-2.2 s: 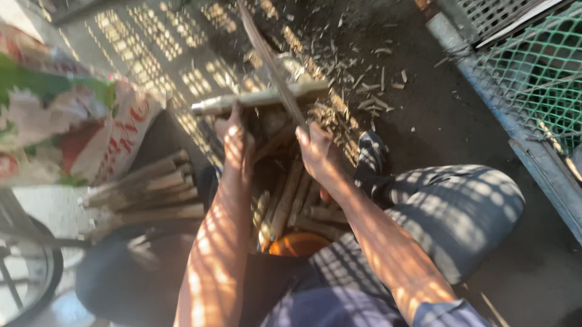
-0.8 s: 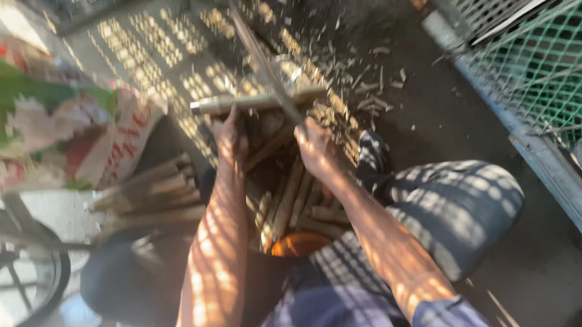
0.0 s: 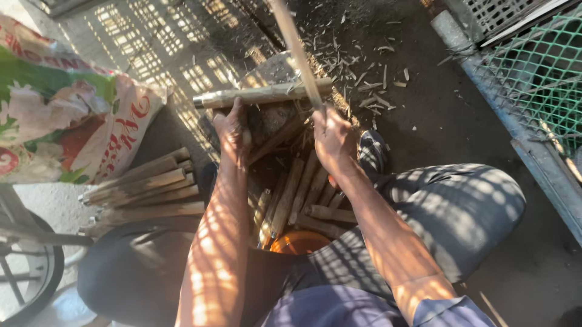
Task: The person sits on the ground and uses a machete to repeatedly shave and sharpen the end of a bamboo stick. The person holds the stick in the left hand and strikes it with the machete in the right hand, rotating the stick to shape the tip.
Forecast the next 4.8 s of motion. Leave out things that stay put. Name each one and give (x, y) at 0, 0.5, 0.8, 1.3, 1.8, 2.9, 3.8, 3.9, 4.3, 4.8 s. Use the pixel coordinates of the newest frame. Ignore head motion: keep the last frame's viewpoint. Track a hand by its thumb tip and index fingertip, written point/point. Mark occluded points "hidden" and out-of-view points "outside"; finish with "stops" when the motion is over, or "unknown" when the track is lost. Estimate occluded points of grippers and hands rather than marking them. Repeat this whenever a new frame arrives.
machete with orange handle: (304, 65) (290, 69) (294, 63) (287, 73) (292, 88) (290, 93) stops
bamboo stick with metal ferrule: (263, 94) (263, 93) (263, 93) (263, 94) (261, 92) (246, 87) (263, 79) (262, 81) (255, 78) (218, 89)
left hand: (239, 89)/(225, 82) (240, 89)/(222, 80) (239, 88)/(230, 83) (240, 89)/(227, 82) (234, 83)/(224, 83) (202, 52)/(230, 42) (240, 53)/(267, 43) (233, 55)/(265, 45) (235, 64)/(263, 48) (189, 65)/(193, 63)
right hand: (312, 108)/(315, 112) (305, 121)/(307, 124) (308, 115)/(309, 115) (303, 123)/(304, 122) (302, 123)/(303, 122) (287, 120)/(270, 117) (314, 116)/(315, 91) (299, 133)/(291, 108) (288, 126)/(289, 105) (366, 57)/(378, 58)

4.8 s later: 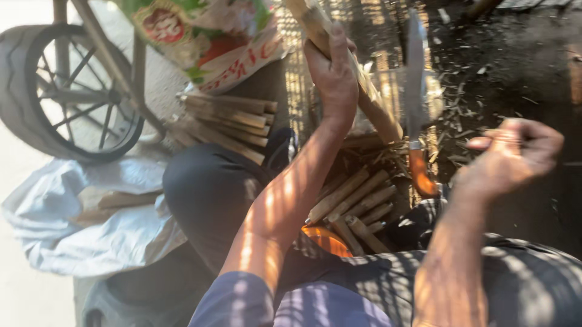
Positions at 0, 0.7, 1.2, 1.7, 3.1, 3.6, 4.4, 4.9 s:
machete with orange handle: (416, 104) (416, 104) (416, 104) (416, 104) (396, 97) (399, 96) (435, 100) (433, 96)
bamboo stick with metal ferrule: (346, 68) (263, 93) (225, 125) stops
bamboo stick with metal ferrule: hidden hidden hidden (324, 204) (380, 119) (363, 117) (372, 87) (389, 82)
left hand: (341, 35)/(338, 35) (315, 50)/(285, 33) (353, 63)/(351, 64) unknown
right hand: (506, 115)/(517, 121) (321, 133)/(317, 131) (287, 164)/(286, 160) (316, 196)/(309, 182) (407, 112)/(423, 105) (390, 136)/(401, 124) (408, 145)/(396, 146) (409, 143)/(396, 141)

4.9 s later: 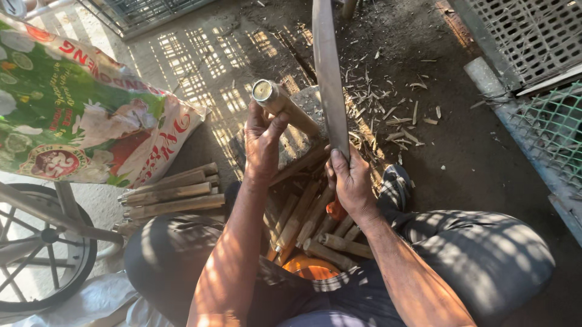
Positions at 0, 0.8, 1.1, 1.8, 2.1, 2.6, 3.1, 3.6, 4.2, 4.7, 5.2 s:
machete with orange handle: (333, 104) (332, 108) (327, 105) (317, 107) (315, 105) (312, 113) (312, 96) (319, 107) (300, 111) (307, 99) (336, 99)
bamboo stick with metal ferrule: (289, 111) (289, 113) (290, 118) (304, 135) (305, 134) (304, 137) (305, 122) (302, 122) (281, 122) (296, 124) (293, 127)
left hand: (288, 115)/(274, 87) (283, 121)/(262, 88) (285, 123)/(269, 93) (313, 146)/(302, 108) (316, 145)/(301, 107) (311, 142)/(299, 112) (313, 133)/(298, 101) (306, 122)/(294, 92) (289, 130)/(275, 105) (305, 130)/(284, 105) (301, 132)/(282, 109)
right hand: (335, 151)/(327, 152) (331, 157)/(329, 147) (330, 157)/(328, 149) (328, 160)/(331, 139) (328, 160)/(331, 140) (325, 161)/(330, 144) (331, 152)/(339, 133) (331, 145)/(337, 136) (307, 154)/(308, 141) (328, 151)/(332, 143) (334, 156)/(338, 150)

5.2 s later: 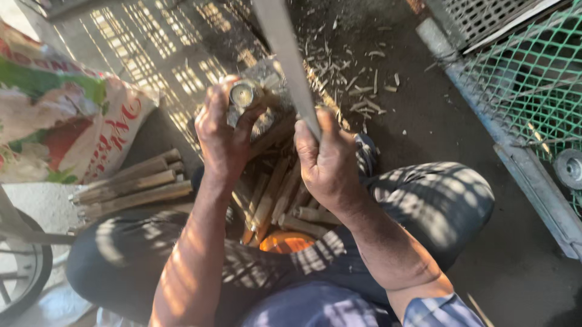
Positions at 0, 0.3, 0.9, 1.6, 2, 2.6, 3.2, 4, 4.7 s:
machete with orange handle: (293, 68) (265, 82) (272, 78) (262, 70) (265, 64) (285, 61) (285, 56) (292, 63) (309, 56)
bamboo stick with metal ferrule: (251, 100) (246, 98) (264, 105) (257, 99) (264, 99) (272, 81) (269, 77) (265, 71) (276, 77)
left hand: (260, 105)/(237, 81) (257, 106)/(235, 77) (269, 118)/(252, 82) (268, 106)/(248, 74) (275, 99)/(262, 71) (273, 88)/(266, 52) (281, 80)/(264, 43) (277, 76)/(259, 38) (281, 82)/(263, 52)
right hand: (297, 127)/(300, 121) (287, 131)/(295, 114) (286, 126)/(291, 120) (283, 124)/(288, 109) (303, 123)/(305, 94) (298, 104)/(306, 91) (306, 108)/(311, 94) (294, 91)/(293, 87) (310, 92)/(317, 76)

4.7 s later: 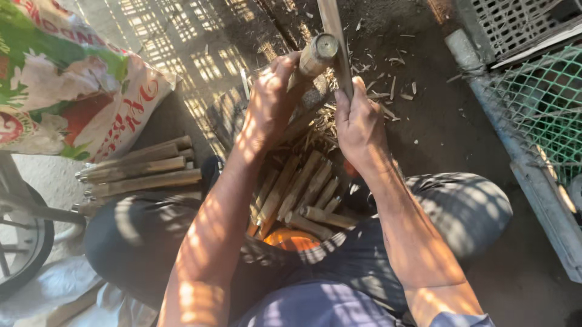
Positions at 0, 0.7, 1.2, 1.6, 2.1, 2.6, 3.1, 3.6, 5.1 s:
machete with orange handle: (340, 55) (344, 60) (299, 69) (352, 54) (283, 78) (290, 77) (281, 81) (280, 81) (285, 86)
bamboo stick with metal ferrule: (306, 73) (308, 71) (277, 79) (270, 84) (258, 107) (261, 71) (246, 62) (249, 66) (250, 72)
left hand: (309, 78)/(297, 46) (310, 89)/(298, 56) (291, 102)/(283, 86) (280, 104)/(265, 79) (241, 89)/(264, 88) (249, 51)/(229, 30) (220, 11)/(186, 1) (229, 19)/(199, 7) (232, 28)/(202, 18)
right hand: (337, 91)/(345, 76) (344, 102)/(355, 83) (302, 107)/(302, 98) (341, 98)/(329, 98) (311, 128)/(313, 125) (304, 128)/(310, 119) (304, 130)/(303, 123) (309, 132)/(311, 124) (305, 135)/(304, 129)

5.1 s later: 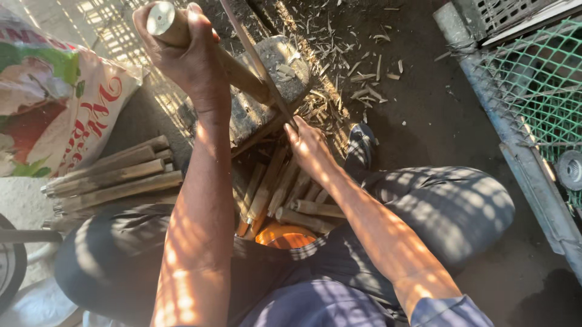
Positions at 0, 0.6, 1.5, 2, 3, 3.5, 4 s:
machete with orange handle: (264, 74) (277, 86) (297, 68) (270, 78) (316, 62) (288, 72) (290, 67)
left hand: (197, 14)/(161, 4) (200, 11)/(176, 10) (202, 18)/(162, 1) (198, 11)/outside (196, 15)/outside (194, 15)/outside (202, 20)/(176, 6)
right hand: (290, 127)/(288, 121) (285, 127)/(291, 121) (299, 115)/(296, 110) (285, 124)/(283, 117) (304, 119)/(301, 115) (292, 115)/(289, 120) (296, 118)/(295, 118)

